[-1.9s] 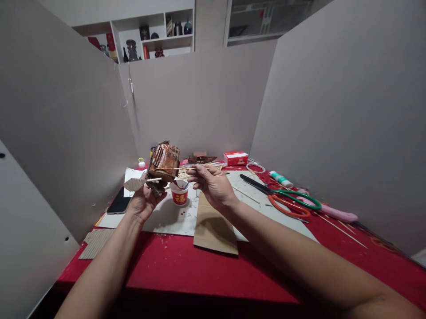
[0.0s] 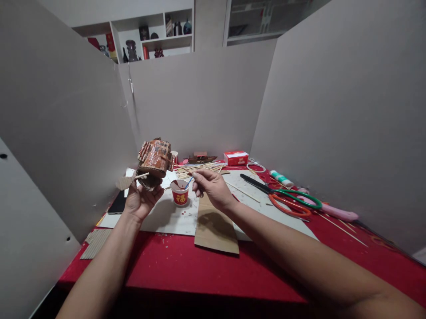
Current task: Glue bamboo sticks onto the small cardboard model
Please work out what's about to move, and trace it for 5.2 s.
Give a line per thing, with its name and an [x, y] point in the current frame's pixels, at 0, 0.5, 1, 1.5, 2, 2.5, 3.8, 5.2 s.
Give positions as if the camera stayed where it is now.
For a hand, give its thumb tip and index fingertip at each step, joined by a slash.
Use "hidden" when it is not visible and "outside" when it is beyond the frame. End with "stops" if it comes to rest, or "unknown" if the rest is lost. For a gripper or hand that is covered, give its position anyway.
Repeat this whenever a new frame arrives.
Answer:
thin bamboo applicator stick: [181, 167] [181, 168] [179, 176] [178, 175] [177, 172] [178, 174] [179, 174] [183, 173]
right hand: [192, 174]/[189, 176] [191, 175]/[186, 174] [188, 180]/[182, 179] [189, 179]/[183, 178] [190, 180]/[184, 178] [189, 184]/[182, 181] [189, 181]/[183, 182] [191, 178]/[185, 177]

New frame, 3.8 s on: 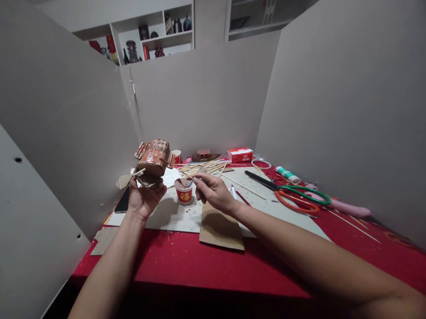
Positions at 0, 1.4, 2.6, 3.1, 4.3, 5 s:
brown cardboard boat model: [153, 161] [157, 163] [149, 160] [148, 164] [149, 168] [144, 165]
thin bamboo applicator stick: [182, 173] [186, 171] [187, 173] [191, 165] [194, 164] [188, 182]
left hand: [136, 171]/[153, 174] [137, 172]/[156, 175] [131, 171]/[150, 172] [134, 171]/[152, 173] [147, 172]/[155, 171] [146, 172]/[151, 171]
right hand: [192, 179]/[187, 180] [194, 176]/[189, 175] [194, 182]/[187, 177] [207, 172]/[202, 168] [204, 160]/[200, 163] [188, 182]/[190, 189]

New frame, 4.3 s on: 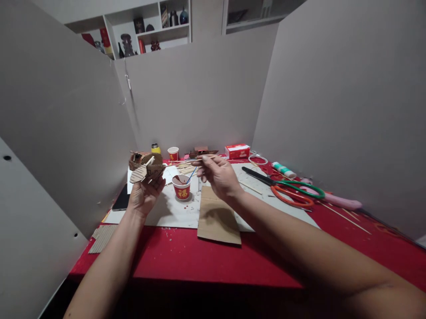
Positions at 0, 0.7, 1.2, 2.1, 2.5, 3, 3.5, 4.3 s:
thin bamboo applicator stick: [192, 160] [186, 178] [191, 173] [201, 169] [196, 165] [183, 169] [177, 174] [180, 169]
left hand: [144, 169]/[152, 168] [143, 169]/[148, 168] [143, 169]/[148, 169] [144, 170]/[153, 170] [147, 172]/[155, 172] stops
right hand: [202, 155]/[197, 159] [185, 178]/[187, 185] [193, 167]/[200, 179] [207, 164]/[208, 167] [208, 162]/[206, 162] [196, 166]/[195, 168] [190, 172]/[189, 172] [194, 169]/[193, 170]

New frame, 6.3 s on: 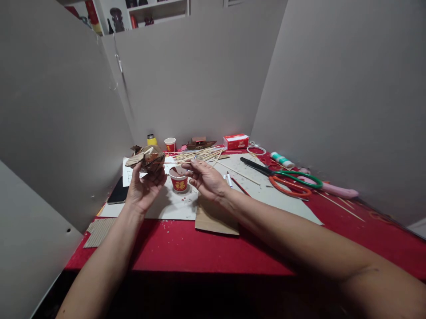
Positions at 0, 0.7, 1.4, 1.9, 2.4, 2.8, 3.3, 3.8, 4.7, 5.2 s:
brown cardboard boat model: [146, 160] [146, 159] [144, 159] [143, 159] [144, 158] [145, 159] [146, 157] [143, 156] [131, 154] [123, 150]
thin bamboo applicator stick: [174, 163] [179, 157] [174, 157] [176, 156] [179, 155] [179, 157] [176, 160] [175, 160] [182, 153] [189, 164]
left hand: [141, 162]/[155, 162] [140, 162]/[154, 162] [145, 162]/[152, 161] [144, 162]/[150, 161] [141, 162]/[152, 161] [139, 161]/[153, 162] [137, 162]/[154, 162] [138, 160]/[150, 161] [139, 161]/[143, 159] [136, 159]/[134, 156]
right hand: [187, 160]/[188, 163] [194, 154]/[195, 156] [188, 155]/[188, 157] [190, 153]/[191, 157] [194, 150]/[196, 157] [192, 152]/[194, 157] [190, 156]/[191, 160] [190, 155]/[191, 159] [196, 146]/[195, 149] [189, 159]/[194, 167]

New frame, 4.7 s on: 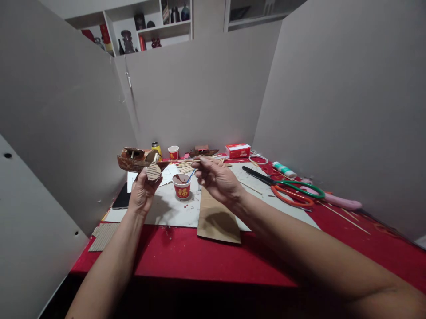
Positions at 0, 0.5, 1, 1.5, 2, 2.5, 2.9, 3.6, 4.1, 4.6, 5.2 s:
brown cardboard boat model: [138, 161] [132, 158] [135, 159] [140, 162] [147, 166] [149, 165] [152, 164] [157, 164] [155, 164] stops
thin bamboo applicator stick: [186, 161] [192, 172] [188, 176] [195, 171] [198, 173] [200, 175] [199, 168] [188, 174] stops
left hand: [146, 168]/[149, 166] [143, 166]/[141, 163] [145, 166]/[144, 164] [151, 169]/[149, 167] [158, 172]/[156, 171] [158, 169]/[156, 170] [162, 168]/[160, 168] [165, 168]/[164, 169] [161, 168]/[162, 170] stops
right hand: [199, 155]/[198, 158] [192, 167]/[197, 175] [186, 176]/[190, 184] [197, 163]/[201, 170] [205, 168]/[206, 169] [208, 173]/[209, 173] [209, 169]/[210, 167] [197, 178]/[195, 175] [191, 181]/[192, 182] stops

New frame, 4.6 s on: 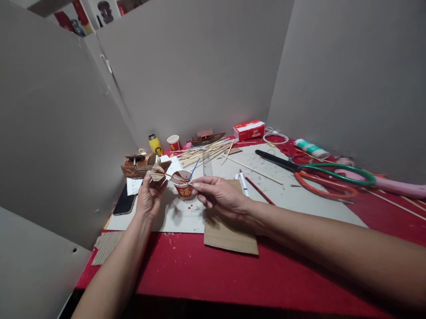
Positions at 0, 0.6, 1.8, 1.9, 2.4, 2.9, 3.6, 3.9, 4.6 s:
brown cardboard boat model: [144, 167] [144, 166] [141, 167] [140, 167] [141, 168] [140, 168] [139, 168] [139, 167] [128, 168]
thin bamboo applicator stick: [178, 179] [180, 177] [176, 183] [176, 184] [175, 183] [175, 183] [177, 186] [176, 180] [196, 166]
left hand: [150, 170]/[153, 171] [150, 171]/[154, 170] [147, 171]/[150, 169] [146, 171]/[149, 170] [146, 171]/[149, 171] [146, 171]/[149, 171] [144, 172]/[147, 171] [144, 172]/[147, 170] [131, 172]/[136, 170]
right hand: [188, 184]/[191, 187] [189, 181]/[192, 185] [188, 188]/[188, 194] [189, 190]/[188, 196] [187, 189]/[187, 194] [185, 192]/[187, 192] [189, 194]/[190, 192] [188, 190]/[189, 190] [206, 168]/[203, 171]

